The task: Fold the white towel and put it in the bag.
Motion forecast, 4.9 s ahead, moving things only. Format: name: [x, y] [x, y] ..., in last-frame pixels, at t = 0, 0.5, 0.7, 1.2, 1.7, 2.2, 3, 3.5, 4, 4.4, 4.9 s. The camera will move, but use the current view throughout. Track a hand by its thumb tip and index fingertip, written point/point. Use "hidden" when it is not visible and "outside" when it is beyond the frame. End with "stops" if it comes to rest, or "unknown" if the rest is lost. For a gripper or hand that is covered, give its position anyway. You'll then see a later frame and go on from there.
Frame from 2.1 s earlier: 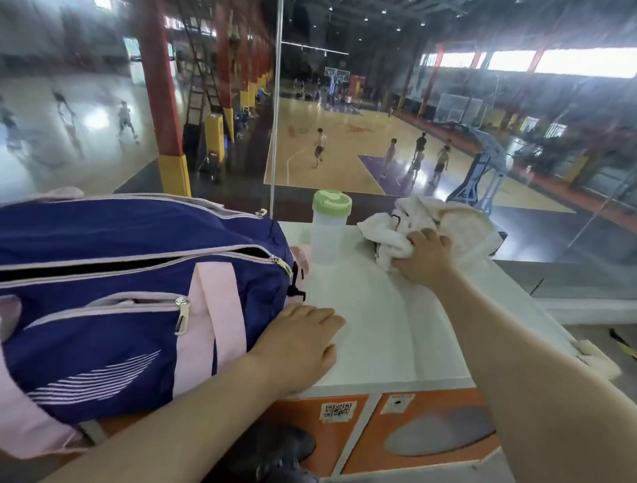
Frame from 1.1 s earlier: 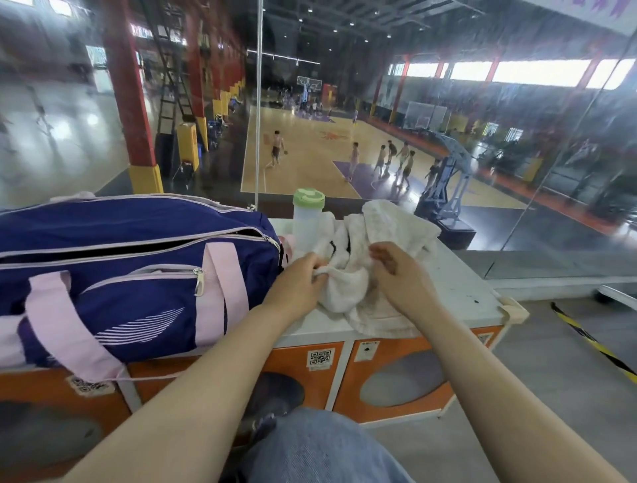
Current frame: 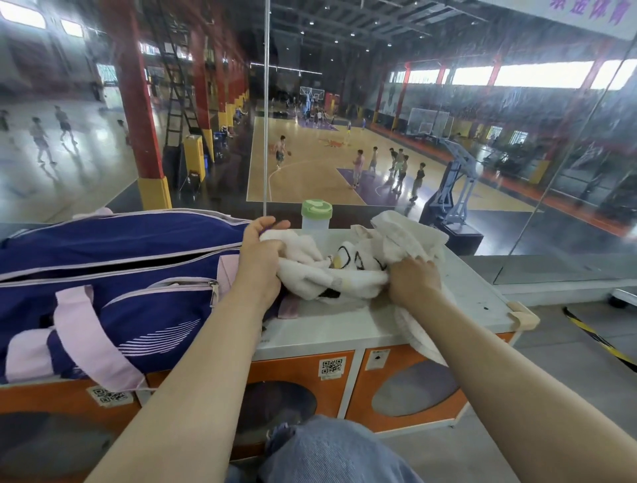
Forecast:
white towel with black stripe: [328, 267] [329, 293] [318, 296] [305, 275] [300, 293] [293, 288] [298, 299] [296, 301] [303, 304] [336, 275] [372, 237]
off-white checked towel: [413, 259] [414, 294] stops
left hand: [279, 253]/[278, 221] [325, 299]/[304, 310] [301, 285]/[302, 287] [307, 248]/[306, 234] [302, 240]/[306, 233] [273, 239]/[281, 199] [294, 224]/[302, 220] [295, 221]/[307, 218] [312, 235]/[318, 230] [286, 276]/[291, 255] [275, 245]/[280, 264]
right hand: [394, 276]/[395, 271] [366, 229]/[356, 235] [362, 229]/[370, 219] [321, 243]/[312, 234] [311, 243]/[318, 231] [335, 237]/[327, 231] [316, 231]/[326, 209] [314, 225]/[312, 217] [329, 226]/[324, 224] [395, 181]/[388, 185] [468, 105]/[453, 117]

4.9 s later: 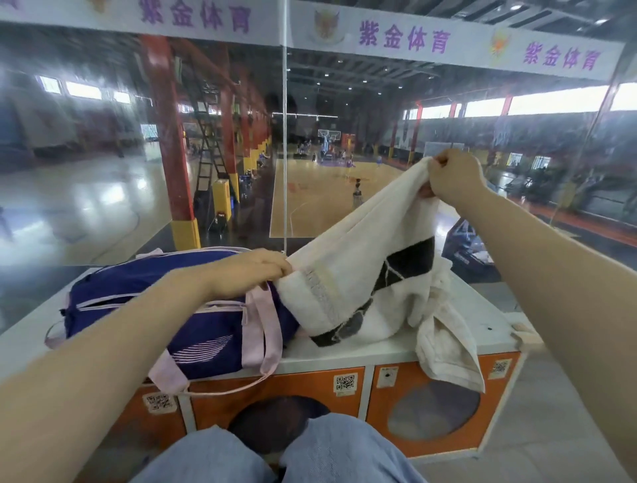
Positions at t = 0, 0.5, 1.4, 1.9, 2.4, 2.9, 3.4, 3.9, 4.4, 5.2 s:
white towel with black stripe: [368, 264] [339, 229] [348, 281] [352, 278] [352, 309] [351, 311] [350, 312] [351, 313] [352, 307] [366, 281]
left hand: [291, 271]/[295, 286] [242, 150]/[239, 150] [272, 197]/[274, 197] [279, 214]/[283, 215] [283, 304]/[293, 298] [288, 306]/[293, 300] [286, 306]/[292, 302] [285, 310]/[292, 304] [292, 297]/[303, 292] [334, 186]/[338, 189]
right hand: [438, 159]/[430, 167] [455, 97]/[445, 105] [438, 197]/[432, 209] [430, 225]/[426, 229] [427, 314]/[423, 306] [408, 328]/[412, 309] [430, 338]/[417, 330] [412, 329]/[427, 332] [413, 277]/[420, 277] [389, 182]/[382, 177]

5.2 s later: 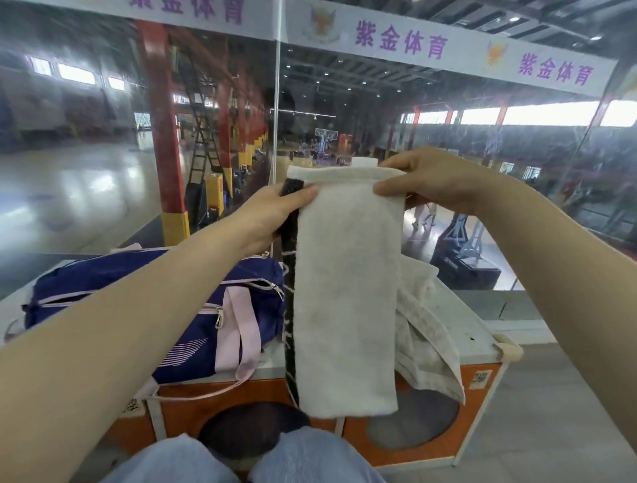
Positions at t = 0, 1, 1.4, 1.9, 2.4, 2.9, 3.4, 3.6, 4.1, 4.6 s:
white towel with black stripe: [345, 289] [337, 361] [329, 331] [334, 341] [333, 339] [327, 337] [334, 333] [336, 320] [281, 314] [160, 307]
left hand: [317, 189]/[321, 191] [309, 341]/[320, 326] [302, 291]/[303, 279] [334, 333]/[327, 312] [313, 316]/[314, 301] [296, 324]/[282, 347] [304, 337]/[301, 343] [302, 341]/[311, 320] [252, 293]/[250, 289] [124, 282]/[115, 279]
right hand: [374, 187]/[367, 181] [374, 349]/[374, 351] [355, 297]/[349, 291] [352, 311]/[349, 304] [364, 326]/[379, 342] [345, 349]/[352, 356] [353, 325]/[350, 325] [361, 331]/[351, 318] [304, 287]/[308, 277] [194, 280]/[189, 254]

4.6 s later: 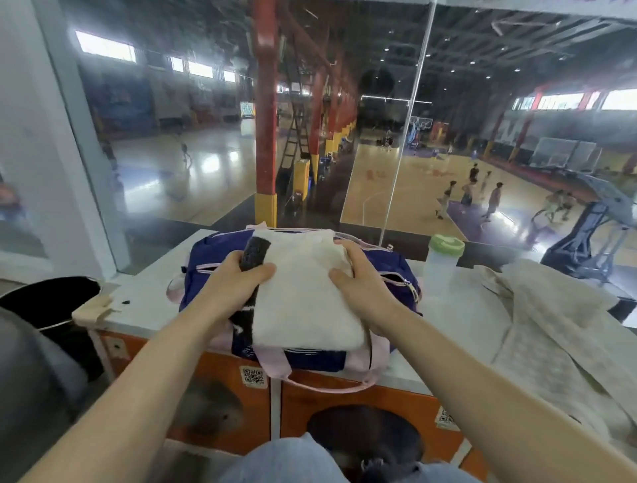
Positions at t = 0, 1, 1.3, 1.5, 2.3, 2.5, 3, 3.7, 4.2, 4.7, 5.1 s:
white towel with black stripe: [301, 291] [312, 288] [308, 286] [280, 296] [260, 260] [262, 259] [257, 252] [260, 249] [257, 250] [247, 259] [247, 259]
navy duffel bag with pink straps: [299, 304] [304, 304] [300, 299] [298, 291] [292, 292] [292, 291] [295, 296] [288, 289] stops
left hand: [274, 260]/[263, 256] [235, 278]/[228, 268] [243, 278]/[237, 238] [233, 253]/[244, 209] [242, 272]/[238, 198] [244, 268]/[245, 201] [209, 249]/[200, 238] [203, 214]/[204, 222] [203, 225]/[203, 223] [306, 273]/[311, 246] [461, 319]/[465, 295]
right hand: [334, 268]/[330, 239] [345, 271]/[339, 266] [335, 266]/[332, 263] [300, 258]/[296, 252] [284, 248]/[281, 239] [284, 242]/[284, 239] [227, 273]/[240, 233] [215, 266]/[211, 260] [227, 261]/[226, 247] [337, 285]/[340, 264] [492, 348]/[503, 320]

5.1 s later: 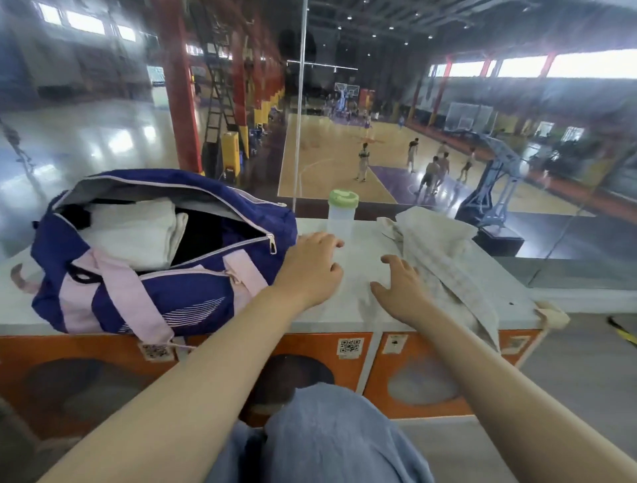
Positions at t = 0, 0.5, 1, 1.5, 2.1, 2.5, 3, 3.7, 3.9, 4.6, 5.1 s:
off-white checked towel: [443, 264] [423, 273] [379, 290] [366, 298] [343, 300] [337, 304] [316, 286] [347, 279] [364, 289] [344, 309] [308, 309]
left hand: [338, 259]/[344, 238] [381, 312]/[370, 293] [341, 297]/[343, 295] [308, 259]/[307, 264] [295, 240]/[296, 247] [343, 236]/[341, 223] [275, 201]/[281, 195] [260, 197]/[268, 198] [253, 205]/[262, 206] [289, 220]/[290, 224] [316, 210]/[329, 203]
right hand: [372, 281]/[382, 257] [418, 310]/[401, 301] [366, 272]/[376, 277] [420, 303]/[430, 272] [371, 264]/[377, 262] [338, 250]/[331, 238] [342, 268]/[367, 282] [402, 195]/[407, 203] [411, 224]/[416, 231] [406, 240]/[411, 252] [335, 207]/[344, 196]

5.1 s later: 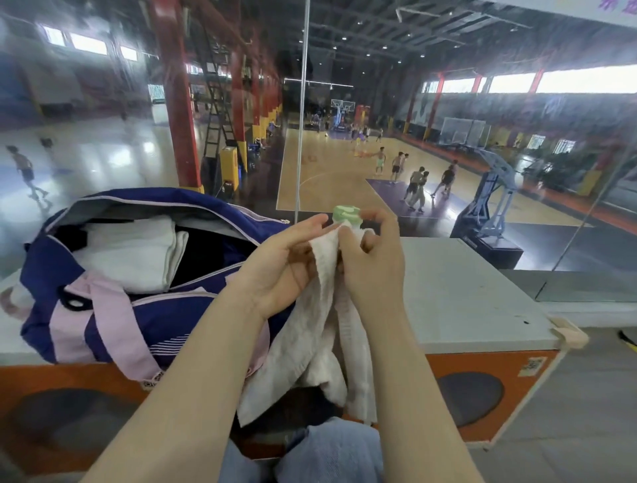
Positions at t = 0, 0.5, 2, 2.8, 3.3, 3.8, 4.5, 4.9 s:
off-white checked towel: [318, 334] [328, 330] [326, 306] [350, 196] [380, 257] [367, 265] [406, 259] [387, 345]
left hand: [328, 230]/[340, 221] [333, 238]/[342, 238] [288, 176]/[310, 195] [170, 9]/[203, 43] [201, 38]/[232, 64] [286, 149]/[285, 162] [278, 197]/[300, 209] [285, 322]/[296, 342]
right hand: [348, 227]/[356, 214] [362, 242]/[356, 243] [401, 310]/[415, 316] [558, 77]/[542, 96] [628, 73]/[606, 58] [503, 187]/[499, 182] [543, 243]/[542, 240] [533, 375]/[525, 383]

